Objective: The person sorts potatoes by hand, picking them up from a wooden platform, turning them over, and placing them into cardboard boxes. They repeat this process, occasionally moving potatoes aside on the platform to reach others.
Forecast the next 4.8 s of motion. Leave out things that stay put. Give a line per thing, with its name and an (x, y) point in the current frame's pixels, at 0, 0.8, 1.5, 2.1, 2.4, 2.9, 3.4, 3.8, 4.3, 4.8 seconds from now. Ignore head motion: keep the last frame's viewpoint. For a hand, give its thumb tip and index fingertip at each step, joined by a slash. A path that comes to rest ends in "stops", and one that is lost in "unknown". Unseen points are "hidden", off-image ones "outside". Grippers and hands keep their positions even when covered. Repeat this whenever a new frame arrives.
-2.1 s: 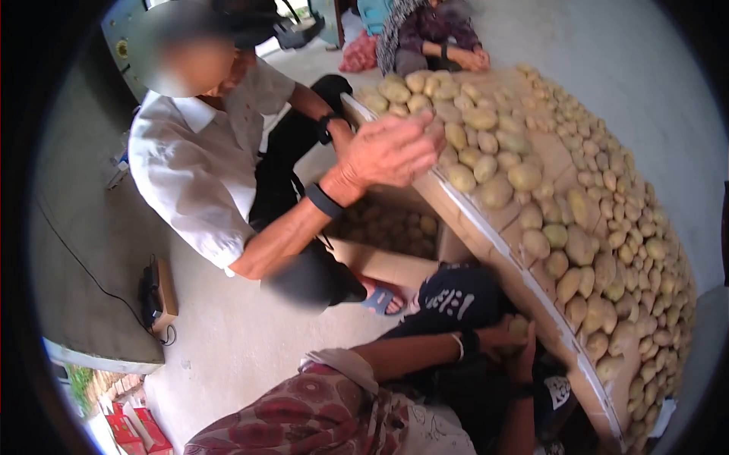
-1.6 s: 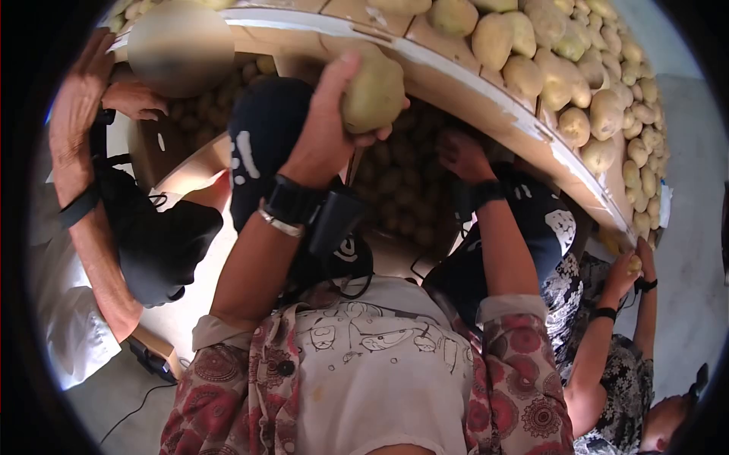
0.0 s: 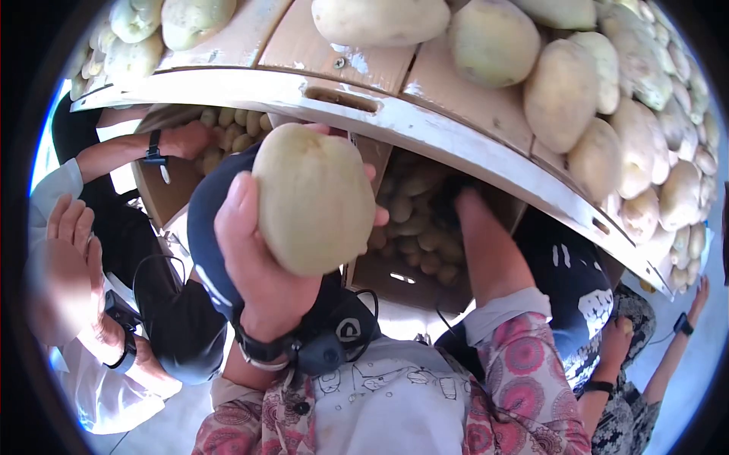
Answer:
large greenish potato: (313, 199) (356, 248) (339, 278) (346, 313) (335, 286) (370, 327) (365, 299) (471, 357) (491, 348) (477, 353)
oval yellow-brown potato: hidden hidden (423, 270) (646, 238) (657, 221) (666, 129) (686, 158) (694, 161) stops
left hand: (218, 165)/(321, 126) (322, 242)/(371, 177) (253, 269)/(377, 228) (197, 245)/(430, 292) (210, 224)/(427, 276) (228, 282)/(474, 293) (218, 260)/(448, 236) (265, 383)/(477, 186) (352, 359)/(503, 215) (404, 384)/(484, 235)
right hand: (461, 177)/(464, 162) (371, 265)/(368, 244) (444, 344)/(433, 296) (701, 290)/(699, 275) (700, 277)/(698, 253) unknown

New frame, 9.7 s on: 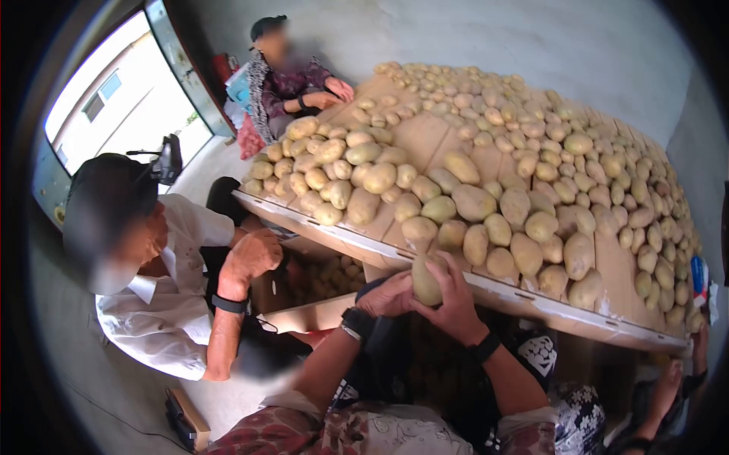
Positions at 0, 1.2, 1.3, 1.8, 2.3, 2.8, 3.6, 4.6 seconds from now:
large greenish potato: (427, 280) (458, 204) stops
oval yellow-brown potato: (541, 225) (541, 225) (541, 225) (541, 225) (541, 225) (541, 225) (536, 232) (421, 297)
left hand: (410, 274)/(434, 267) (383, 270)/(402, 275) (384, 269)/(403, 273) (379, 268)/(402, 268) (389, 267)/(412, 270) (401, 272)/(424, 274) (402, 275)/(429, 275) (413, 291)/(433, 280)
right hand: (415, 302)/(431, 261) (455, 227)/(463, 188) (453, 226)/(462, 187) (556, 263)/(557, 260) (603, 271)/(607, 266) (531, 251)/(548, 228) (521, 238)/(533, 220) (431, 295)/(429, 279)

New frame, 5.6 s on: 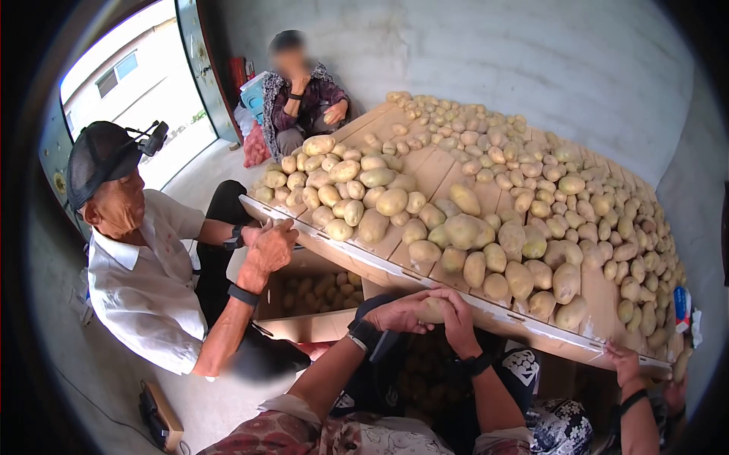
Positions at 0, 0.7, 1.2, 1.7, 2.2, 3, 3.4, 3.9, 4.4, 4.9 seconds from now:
left hand: (425, 299)/(442, 297) (425, 319)/(441, 294) (425, 326)/(443, 297) (428, 320)/(442, 296) (424, 293)/(442, 294) (427, 310)/(441, 303) (427, 310)/(440, 302) (429, 311)/(441, 298) (422, 301)/(446, 293) (413, 293)/(444, 286)
right hand: (444, 300)/(435, 295) (441, 304)/(434, 293) (439, 307)/(432, 303) (443, 307)/(435, 302) (424, 314)/(430, 291) (411, 323)/(427, 293) (411, 322)/(425, 293) (416, 319)/(428, 288) (456, 288)/(439, 289) (441, 300)/(446, 282)

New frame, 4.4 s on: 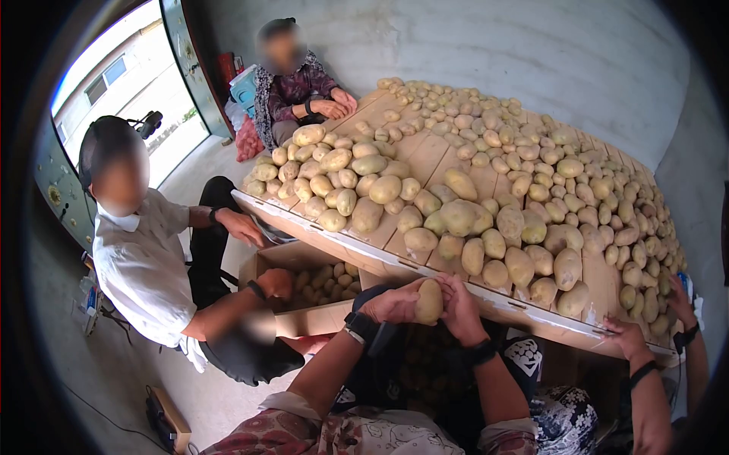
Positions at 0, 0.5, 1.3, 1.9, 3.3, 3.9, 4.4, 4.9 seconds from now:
oval yellow-brown potato: (428, 301) (438, 294) (458, 286) (531, 234) stops
large tan potato: (567, 268) (567, 268) (567, 268) (567, 268) (547, 289) (473, 294) (446, 303) (452, 300)
left hand: (419, 292)/(444, 282) (409, 284)/(441, 275) (410, 277)/(440, 271) (413, 277)/(442, 271) (412, 272)/(441, 273) (416, 277)/(446, 278) (428, 302)/(441, 284) (427, 290)/(441, 271)
right hand: (454, 277)/(436, 278) (439, 290)/(444, 270) (462, 288)/(466, 267) (514, 254)/(528, 236) (570, 290)/(545, 261) (488, 287)/(476, 270) (465, 307)/(465, 277) (462, 314)/(461, 287)

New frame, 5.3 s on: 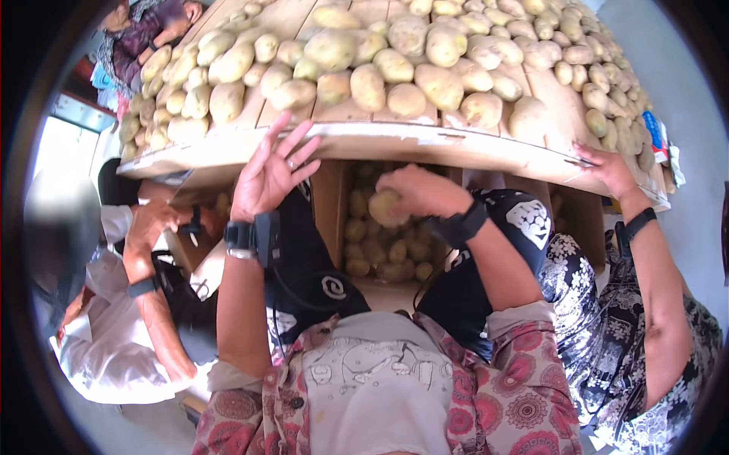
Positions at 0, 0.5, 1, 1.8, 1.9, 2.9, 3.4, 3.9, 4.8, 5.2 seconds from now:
oblong pale potato: (529, 118) (529, 118) (527, 118) (528, 127) (459, 132) (339, 157) (329, 145) (350, 145) (340, 151) (335, 157)
left hand: (265, 137)/(291, 114) (266, 142)/(293, 119) (266, 144)/(295, 124) (285, 147)/(309, 126) (298, 143)/(318, 128) (308, 157)/(336, 147) (323, 177)/(324, 125) (294, 146)/(325, 132) (308, 176)/(315, 126) (308, 184)/(310, 126)
right hand: (391, 207)/(380, 184) (429, 123)/(428, 126) (516, 101)/(551, 92) (555, 113)/(527, 79) (478, 106)/(459, 82) (350, 151)/(348, 122) (346, 158)/(347, 119) (352, 151)/(357, 114) (350, 181)/(347, 122) (349, 184)/(344, 123)

